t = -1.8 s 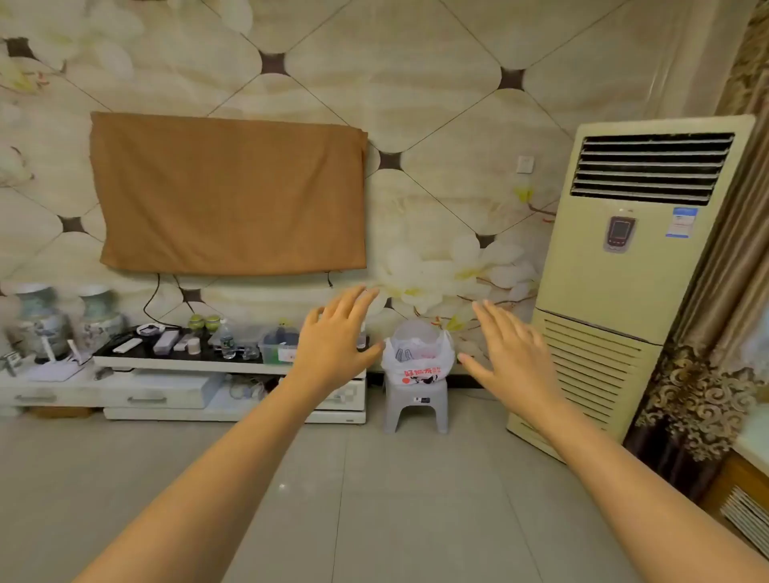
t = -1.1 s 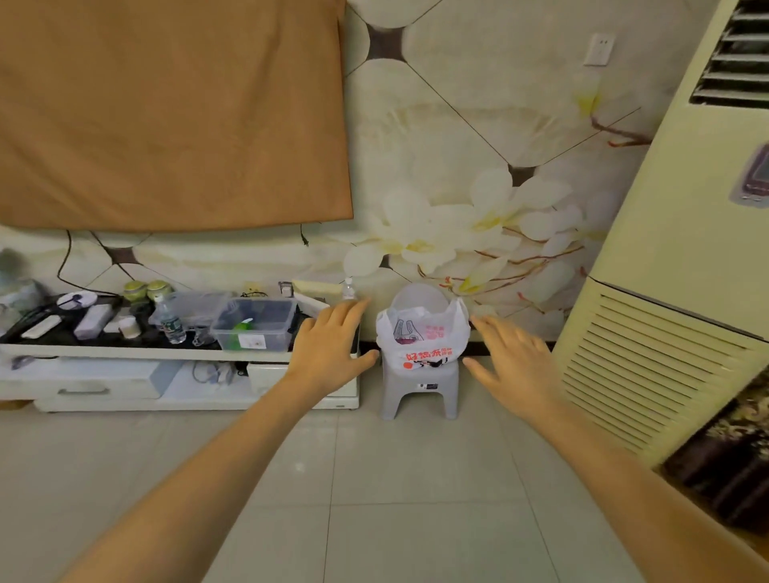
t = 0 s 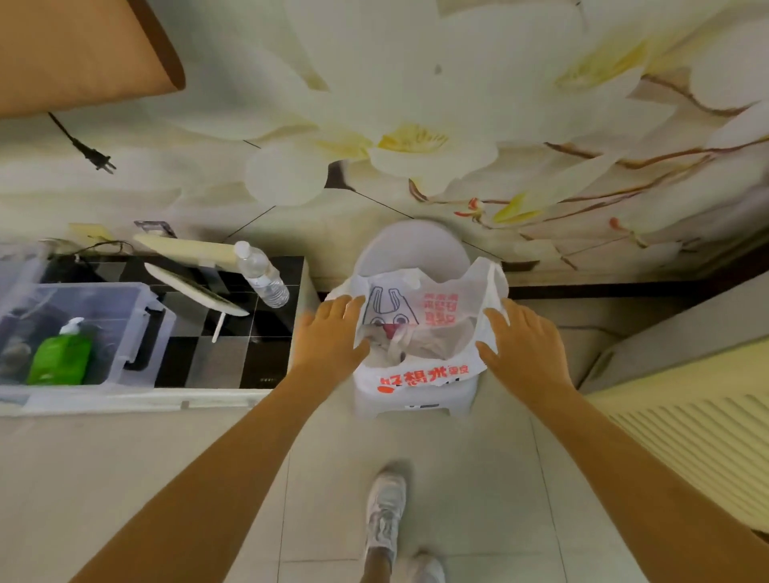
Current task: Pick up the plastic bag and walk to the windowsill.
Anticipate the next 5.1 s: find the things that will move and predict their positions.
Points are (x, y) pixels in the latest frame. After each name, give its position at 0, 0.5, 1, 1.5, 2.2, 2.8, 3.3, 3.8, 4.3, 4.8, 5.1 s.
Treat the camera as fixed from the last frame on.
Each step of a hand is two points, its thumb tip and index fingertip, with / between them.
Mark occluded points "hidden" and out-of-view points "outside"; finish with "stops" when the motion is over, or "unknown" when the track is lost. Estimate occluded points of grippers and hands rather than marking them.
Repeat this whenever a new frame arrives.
white plastic bag with red print: (418, 327) (418, 327) (411, 329) (419, 321) (430, 284) (613, 296) outside hidden hidden hidden hidden
left hand: (374, 333)/(362, 287) (367, 305)/(353, 273) (357, 294)/(343, 282) (365, 277)/(355, 261) (401, 219)/(401, 201) (623, 145)/(681, 115) unknown
right hand: (483, 356)/(496, 325) (469, 304)/(476, 280) (463, 296)/(474, 279) (472, 305)/(495, 304) (511, 257)/(508, 248) outside unknown

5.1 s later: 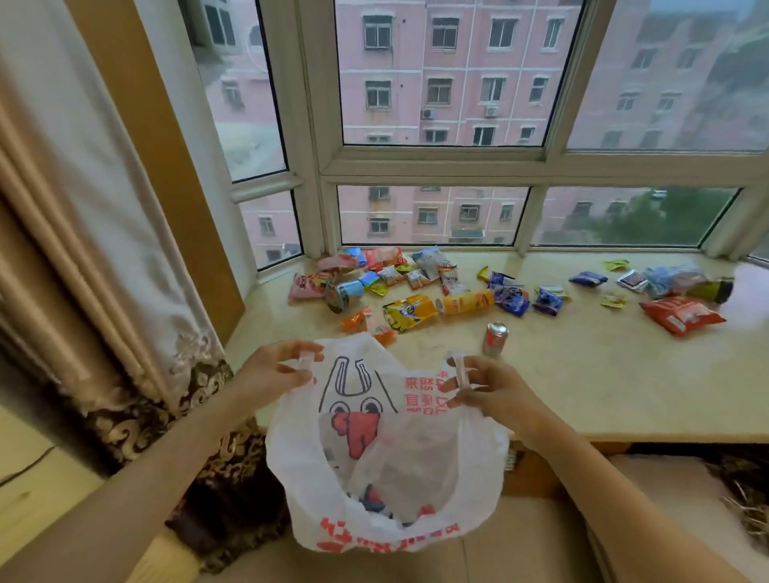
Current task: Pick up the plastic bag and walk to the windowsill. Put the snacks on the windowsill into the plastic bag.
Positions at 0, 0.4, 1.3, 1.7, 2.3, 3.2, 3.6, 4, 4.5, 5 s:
white plastic bag with red print: (384, 447) (369, 377) (294, 307) (296, 318) (289, 325) (302, 344) (311, 345) (316, 340) (322, 355) (326, 344)
orange snack packet: (368, 325) (368, 325) (368, 325) (368, 325) (368, 325) (372, 335) (393, 345) (409, 328) (319, 294) (300, 333)
left hand: (312, 375)/(324, 350) (303, 312)/(307, 289) (251, 262)/(250, 252) (251, 265)/(246, 265) (326, 306)/(316, 307) (326, 337)/(341, 331) (350, 347)/(363, 330) (362, 335)/(354, 325) (308, 324)/(292, 308) (288, 346)/(288, 317)
right hand: (456, 403)/(447, 367) (421, 313)/(409, 291) (312, 246)/(310, 241) (320, 255)/(321, 250) (366, 306)/(366, 294) (362, 338)/(373, 318) (389, 348)/(392, 326) (405, 329)/(416, 306) (325, 302)/(329, 274) (310, 324)/(306, 310)

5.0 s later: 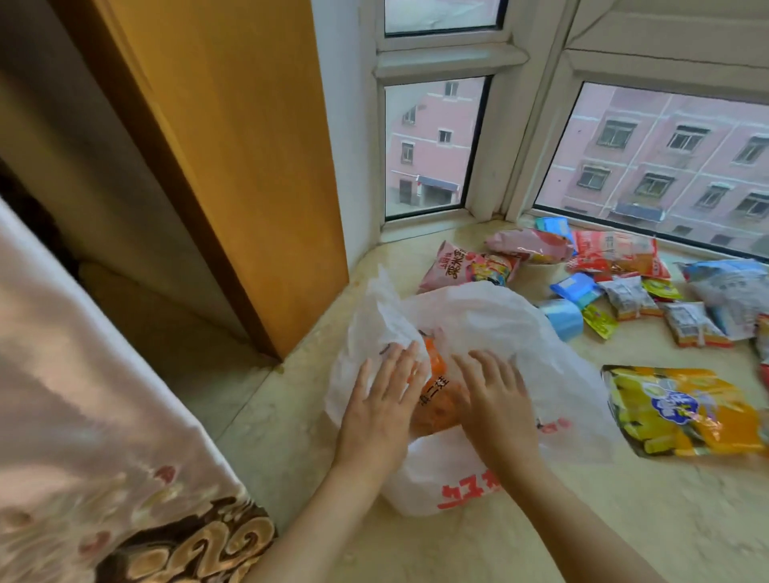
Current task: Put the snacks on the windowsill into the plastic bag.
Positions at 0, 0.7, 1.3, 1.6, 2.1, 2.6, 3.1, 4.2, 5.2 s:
white plastic bag with red print: (463, 391) (461, 381) (472, 436) (494, 440) (483, 422) stops
orange snack packet: (430, 387) (495, 469) stops
yellow snack pouch: (682, 411) (682, 411) (682, 411) (682, 411) (682, 411) (692, 407) (684, 418) outside (447, 386)
yellow chip canister: outside outside outside outside outside outside outside outside (645, 465)
left hand: (400, 422)/(417, 361) (467, 421)/(458, 368) (492, 497)/(473, 436) (522, 441)/(483, 421) (746, 455)/(737, 408) (729, 462)/(710, 358) (714, 449)/(723, 373) outside (459, 441)/(478, 360)
right hand: (458, 387)/(458, 353) (597, 348)/(589, 293) (582, 403)/(590, 354) (642, 424)/(642, 390) outside outside/(767, 410) outside/(763, 406) outside (579, 526)/(524, 440)

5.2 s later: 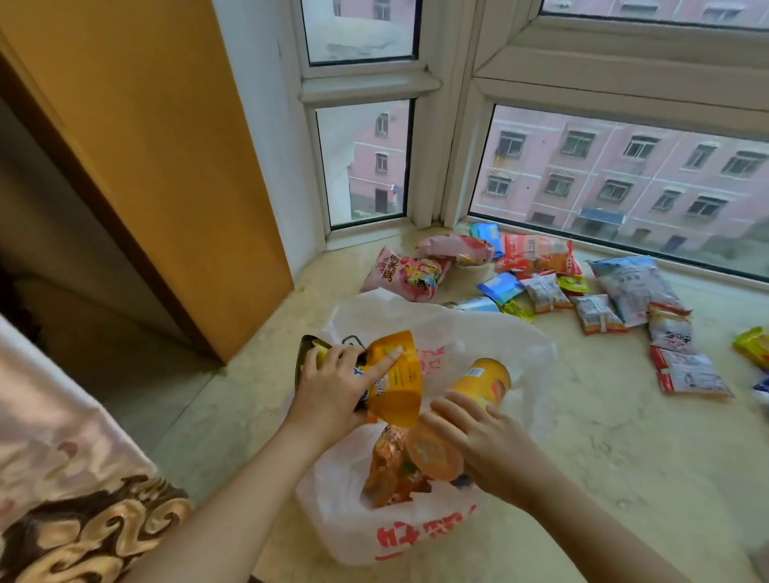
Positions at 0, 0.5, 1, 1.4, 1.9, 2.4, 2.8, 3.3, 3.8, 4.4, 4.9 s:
white plastic bag with red print: (415, 433) (415, 433) (415, 433) (449, 403) (454, 426) (457, 432) (455, 426) (446, 424) (436, 438) (433, 418) (430, 423)
yellow snack pouch: (367, 376) (409, 377) (427, 394) (441, 400) (450, 403) (452, 397) (447, 398) (436, 406) (470, 456) (461, 455) (461, 455)
yellow chip canister: (460, 415) (473, 399) (536, 388) stops
blue instant noodle cup: (476, 307) (476, 307) (476, 307) (476, 307) (476, 307) (476, 307) (476, 307) (476, 307) (476, 307) (457, 310) (462, 324)
left hand: (373, 424)/(388, 350) (412, 417)/(427, 350) (504, 400)/(474, 342) (515, 412)/(511, 358) (462, 422)/(435, 377) (406, 444)/(417, 381) (391, 379)/(429, 357) (445, 423)/(423, 366) (475, 478)/(481, 419) (461, 454)/(446, 381) (461, 449)/(443, 381)
right hand: (471, 489)/(424, 417) (502, 448)/(475, 404) (555, 403)/(525, 367) (585, 318)/(574, 306) (489, 413)/(477, 375) (478, 423)/(471, 428) (464, 438)/(456, 400) (465, 412)/(462, 400) (471, 346)/(476, 312) (462, 327)/(429, 291) (474, 356)/(452, 323)

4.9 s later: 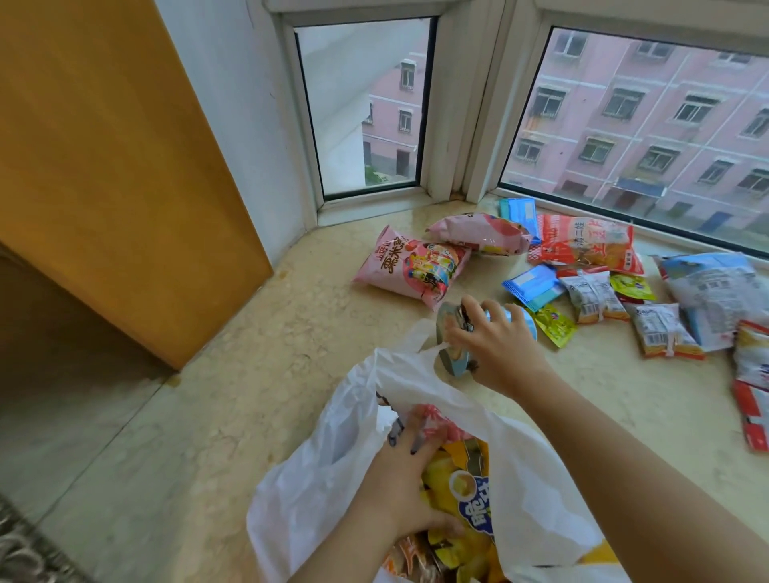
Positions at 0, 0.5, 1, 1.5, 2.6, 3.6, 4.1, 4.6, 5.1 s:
white plastic bag with red print: (427, 481) (438, 520) (432, 507) (412, 501) (459, 523) (404, 470) stops
blue instant noodle cup: (481, 337) (480, 313) (464, 348) (489, 343) (421, 508) (413, 409) (424, 383) stops
left hand: (466, 522)/(448, 417) (465, 499)/(438, 407) (446, 515)/(430, 404) (425, 455)/(457, 401) (366, 422)/(369, 363) (365, 437)/(385, 387) (442, 339)/(435, 309) (464, 308)/(450, 252) (448, 282)/(432, 231)
right hand: (493, 382)/(467, 336) (507, 354)/(518, 351) (452, 374)/(426, 316) (468, 386)/(452, 349) (396, 581)/(419, 485) (401, 457)/(432, 389) (563, 390)/(573, 361) (527, 323)/(537, 290) (510, 253)/(498, 205)

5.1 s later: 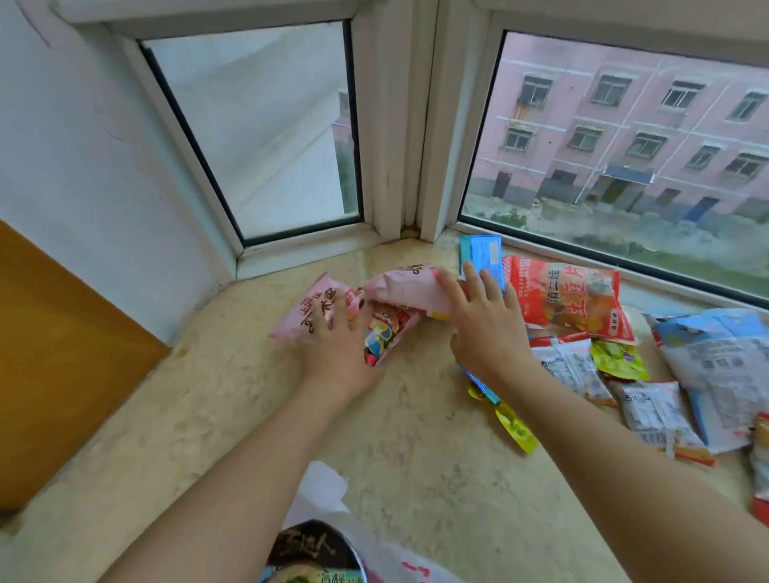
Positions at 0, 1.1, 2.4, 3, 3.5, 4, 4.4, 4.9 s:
white plastic bag with red print: (348, 541) (348, 541) (348, 541) (348, 541) (348, 541) outside outside (418, 559)
blue instant noodle cup: (315, 557) (315, 557) (315, 557) (315, 557) (315, 557) (315, 557) (305, 580) outside
pink corn snack bag: (346, 320) (316, 337) outside outside outside outside stops
pink corn snack bag: (415, 290) (405, 314) hidden hidden outside outside stops
left hand: (386, 361)/(367, 293) (340, 352)/(320, 290) outside outside outside (262, 553)/(255, 503) (282, 511)/(274, 511) (191, 472)/(190, 480)
right hand: (462, 324)/(444, 264) (414, 357)/(435, 290) outside outside outside (380, 552)/(426, 482) (307, 539)/(347, 475) outside

